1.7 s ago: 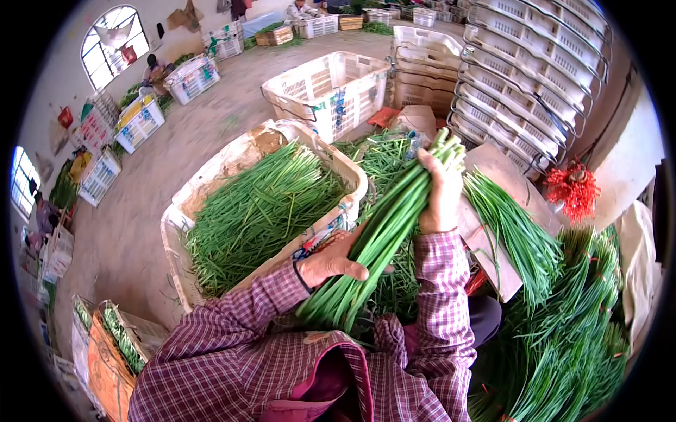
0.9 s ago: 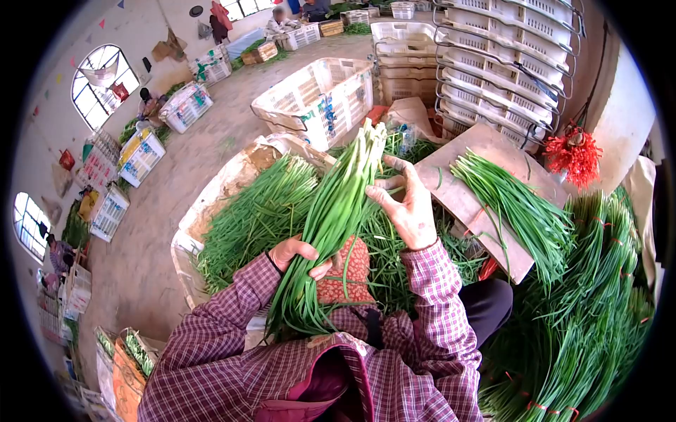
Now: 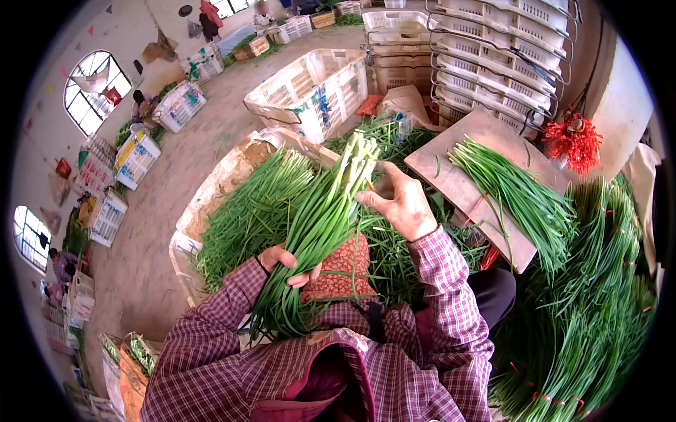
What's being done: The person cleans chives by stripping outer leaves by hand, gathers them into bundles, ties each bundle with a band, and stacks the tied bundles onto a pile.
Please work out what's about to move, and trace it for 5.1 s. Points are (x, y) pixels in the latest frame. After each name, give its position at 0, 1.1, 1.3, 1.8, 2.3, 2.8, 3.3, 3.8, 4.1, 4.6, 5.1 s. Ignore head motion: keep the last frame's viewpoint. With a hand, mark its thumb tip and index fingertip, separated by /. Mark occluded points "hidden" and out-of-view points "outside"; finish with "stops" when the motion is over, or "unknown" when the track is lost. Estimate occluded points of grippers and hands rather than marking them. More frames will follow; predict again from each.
bunch of green chives: (320, 224) (315, 223) (312, 220) (312, 220) (308, 219) (320, 218) (320, 210) (321, 208) (311, 204) (304, 210) (291, 212)
left hand: (290, 264)/(321, 263) (293, 261)/(314, 246) (290, 262)/(311, 244) (297, 261)/(313, 239) (293, 264)/(304, 238) (311, 258)/(314, 221) (304, 238)/(301, 201) (293, 235)/(303, 193) (268, 221)/(297, 190) (265, 215)/(299, 193) (255, 218)/(287, 197)
right hand: (359, 198)/(374, 165) (366, 200)/(369, 199) (439, 164)/(445, 166) (361, 206)/(365, 201) (454, 175)/(455, 171) (363, 195)/(378, 186) (382, 186)/(379, 174) (443, 160)/(441, 162) (430, 179)/(430, 171) (382, 207)/(382, 198) (454, 194)/(458, 192)

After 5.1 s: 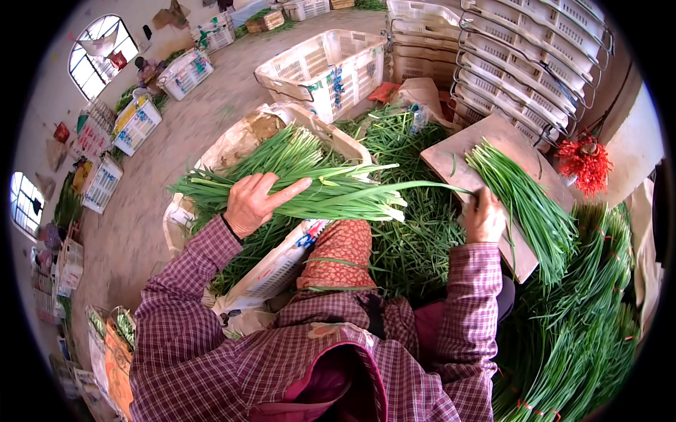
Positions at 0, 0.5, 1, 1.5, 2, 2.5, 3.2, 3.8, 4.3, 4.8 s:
bunch of green chives: (306, 196) (310, 203) (299, 200) (307, 202) (333, 204) (303, 168) (346, 201) (342, 208) stops
left hand: (264, 199)/(305, 180) (283, 195)/(322, 189) (268, 192)/(306, 182) (301, 198)/(337, 193) (291, 203)/(332, 183) (281, 199)/(287, 158) (316, 247)/(330, 226) (321, 252)/(335, 236) (320, 256)/(339, 237) (317, 252)/(333, 238)
right hand: (471, 197)/(475, 196) (385, 213)/(385, 202) (463, 215)/(468, 212) (367, 201)/(370, 196) (433, 188)/(428, 193) (482, 234)/(487, 230) (460, 170)/(463, 175) (411, 190)/(413, 174) (415, 176)/(425, 174) (430, 208)/(439, 186)

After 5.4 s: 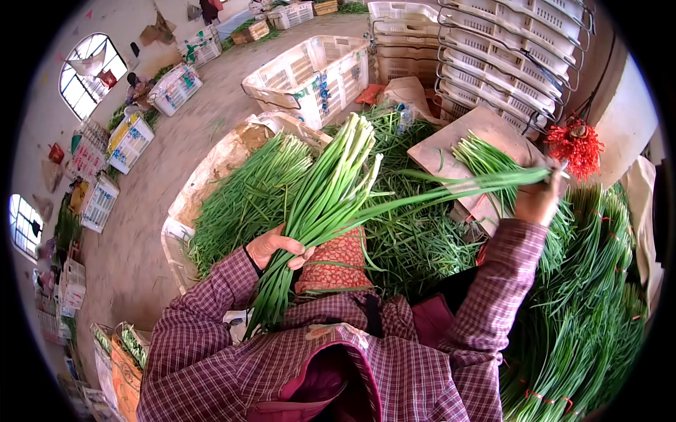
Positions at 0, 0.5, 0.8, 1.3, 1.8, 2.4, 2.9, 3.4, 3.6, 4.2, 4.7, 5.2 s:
bunch of green chives: (317, 206) (347, 206) (381, 219) (369, 261) (366, 255) (308, 230) (334, 222) (343, 249) (341, 248) (344, 252) (343, 254) (327, 213)
left hand: (297, 251)/(314, 242) (339, 251)/(349, 232) (378, 272)/(376, 257) (354, 205)/(360, 161) (392, 212)/(394, 183) (264, 119)/(273, 129) (333, 148)/(350, 138) (370, 207)/(377, 171) (376, 207)/(381, 188) (382, 217)/(385, 183) (382, 211)/(387, 191) (326, 129)/(332, 117)
right hand: (562, 172)/(553, 161) (429, 171)/(404, 163) (430, 169)/(422, 155) (389, 186)/(392, 161) (395, 186)/(393, 171) (521, 174)/(514, 178) (347, 138)/(353, 134) (334, 158)/(345, 129) (370, 137)/(371, 119) (414, 126)/(423, 114) (422, 117)/(432, 102) (326, 187)/(344, 113)

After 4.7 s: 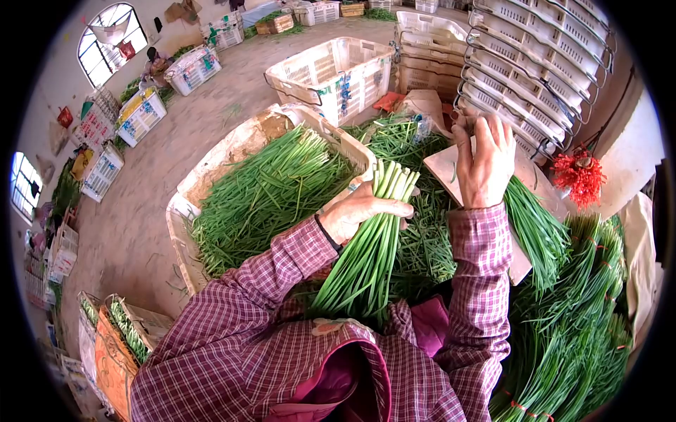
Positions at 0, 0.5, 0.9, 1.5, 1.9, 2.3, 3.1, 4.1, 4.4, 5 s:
bunch of green chives: (368, 245) (365, 203) (319, 133) (323, 135) (324, 146) (331, 156) (338, 160) (306, 33) (314, 165) (335, 235)
left hand: (410, 208)/(414, 191) (374, 126)/(379, 116) (241, 31)/(242, 33) (247, 55)/(248, 43) (244, 70)/(243, 57) (254, 78)/(253, 66) (326, 102)/(331, 91) outside (397, 233)/(390, 232) (395, 302)/(397, 297)
right hand: (457, 130)/(467, 118) (373, 177)/(387, 114) (436, 217)/(436, 209) (385, 187)/(386, 169) (377, 211)/(373, 202) (388, 196)/(391, 185) (440, 209)/(444, 207) (470, 246)/(473, 227) (445, 252)/(447, 239) (429, 251)/(428, 247)

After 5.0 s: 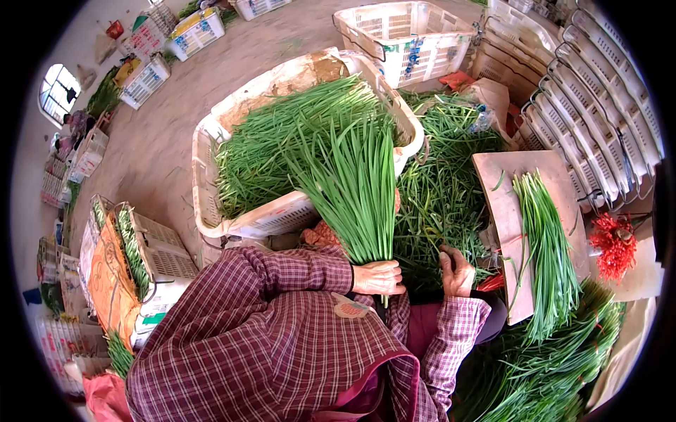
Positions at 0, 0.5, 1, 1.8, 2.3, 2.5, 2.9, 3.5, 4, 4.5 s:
bunch of green chives: (357, 200) (456, 250) (648, 264) (547, 224) (544, 237) (543, 223) (543, 223) hidden hidden hidden
bunch of green chives: hidden hidden hidden hidden hidden hidden hidden (318, 115) (319, 115) (318, 99)
left hand: (391, 290)/(395, 287) (483, 264)/(487, 256) unknown
right hand: (444, 255)/(445, 249) (447, 279)/(486, 232) unknown

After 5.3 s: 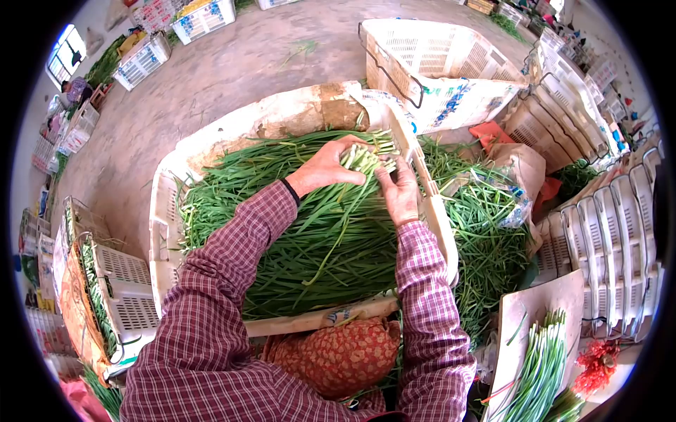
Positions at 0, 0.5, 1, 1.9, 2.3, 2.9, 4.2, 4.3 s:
bunch of green chives: (333, 185) (343, 177) (333, 198) hidden outside outside (399, 403) (400, 405)
left hand: (363, 178)/(372, 149) (364, 184)/(374, 155) (359, 219)/(373, 152) (368, 246)/(399, 160) outside/(508, 417) outside outside outside
right hand: (376, 168)/(380, 160) (359, 175)/(392, 147) (363, 174)/(368, 172) unknown

